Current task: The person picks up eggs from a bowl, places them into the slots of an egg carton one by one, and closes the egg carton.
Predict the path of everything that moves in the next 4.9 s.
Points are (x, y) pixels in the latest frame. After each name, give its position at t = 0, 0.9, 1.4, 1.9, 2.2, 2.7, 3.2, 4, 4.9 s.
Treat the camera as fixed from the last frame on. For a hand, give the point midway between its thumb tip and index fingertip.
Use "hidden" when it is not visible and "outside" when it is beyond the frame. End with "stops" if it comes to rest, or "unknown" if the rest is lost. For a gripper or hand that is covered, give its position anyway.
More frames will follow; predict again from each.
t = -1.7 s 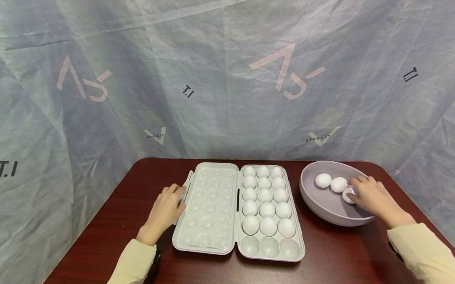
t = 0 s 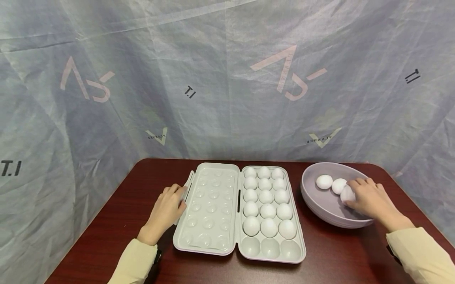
white egg: (348, 194) (334, 185) (314, 185) (294, 201) (294, 202) (293, 199) (293, 199) (276, 207) (253, 238)
right hand: (347, 194) (334, 185) (314, 185) (293, 193) (294, 199) (293, 203) (295, 201) (275, 205) (252, 236)

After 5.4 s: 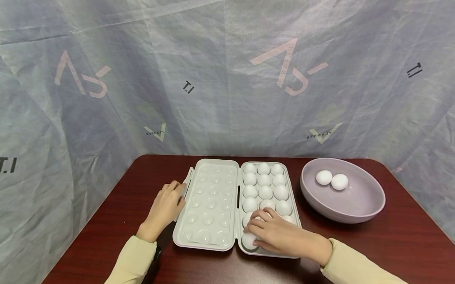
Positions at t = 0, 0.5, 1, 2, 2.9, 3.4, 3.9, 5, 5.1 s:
right hand: (250, 239) (249, 242) (249, 241) (271, 214) (330, 184) (338, 184) (339, 184) (342, 187) (342, 186)

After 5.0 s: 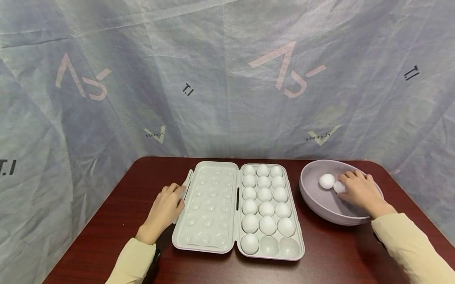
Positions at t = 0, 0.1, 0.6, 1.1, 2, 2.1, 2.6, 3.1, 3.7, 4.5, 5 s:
white egg: (341, 187) (341, 187) (345, 186) (346, 181) (317, 178) (313, 179) (296, 189) (282, 206) (272, 228) (269, 243) (269, 244)
right hand: (341, 189) (341, 188) (345, 188) (345, 183) (317, 178) (313, 179) (294, 189) (280, 206) (270, 230) (268, 245) (269, 246)

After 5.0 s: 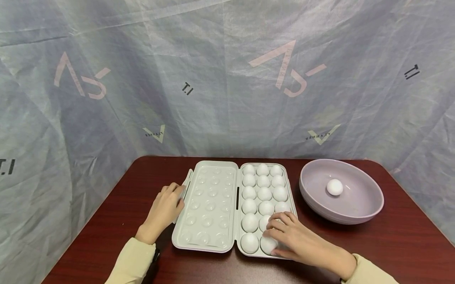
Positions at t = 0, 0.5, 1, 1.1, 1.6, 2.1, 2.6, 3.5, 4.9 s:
right hand: (269, 246) (269, 244) (269, 244) (269, 243) (287, 214) (321, 190) (338, 186) (337, 186) (331, 191)

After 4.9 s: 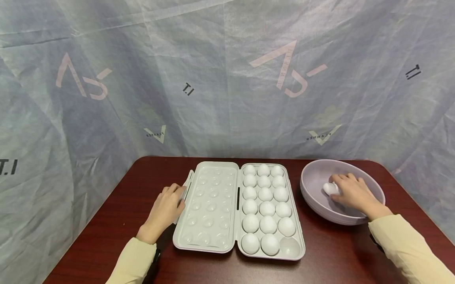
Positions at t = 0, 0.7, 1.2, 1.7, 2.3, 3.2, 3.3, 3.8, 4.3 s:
white egg: (331, 189) (331, 182) (323, 181) (306, 189) (294, 208) (289, 235) (289, 238) (290, 245) (289, 245)
right hand: (332, 191) (330, 184) (322, 182) (308, 190) (294, 208) (289, 239) (289, 241) (290, 248) (289, 249)

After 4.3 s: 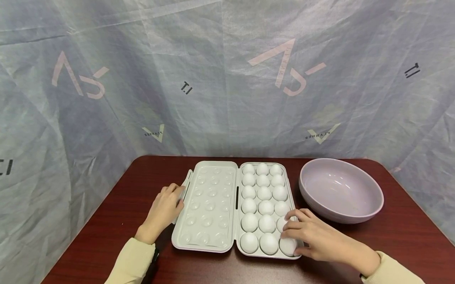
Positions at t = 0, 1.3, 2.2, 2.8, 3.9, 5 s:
white egg carton lid: (207, 205) (206, 204) (206, 202) (207, 199) (217, 192) (248, 190)
left hand: (183, 193) (183, 191) (184, 184) (189, 181) (208, 176) (262, 177)
right hand: (288, 248) (291, 218) (297, 212) (296, 214) (298, 213) (299, 211)

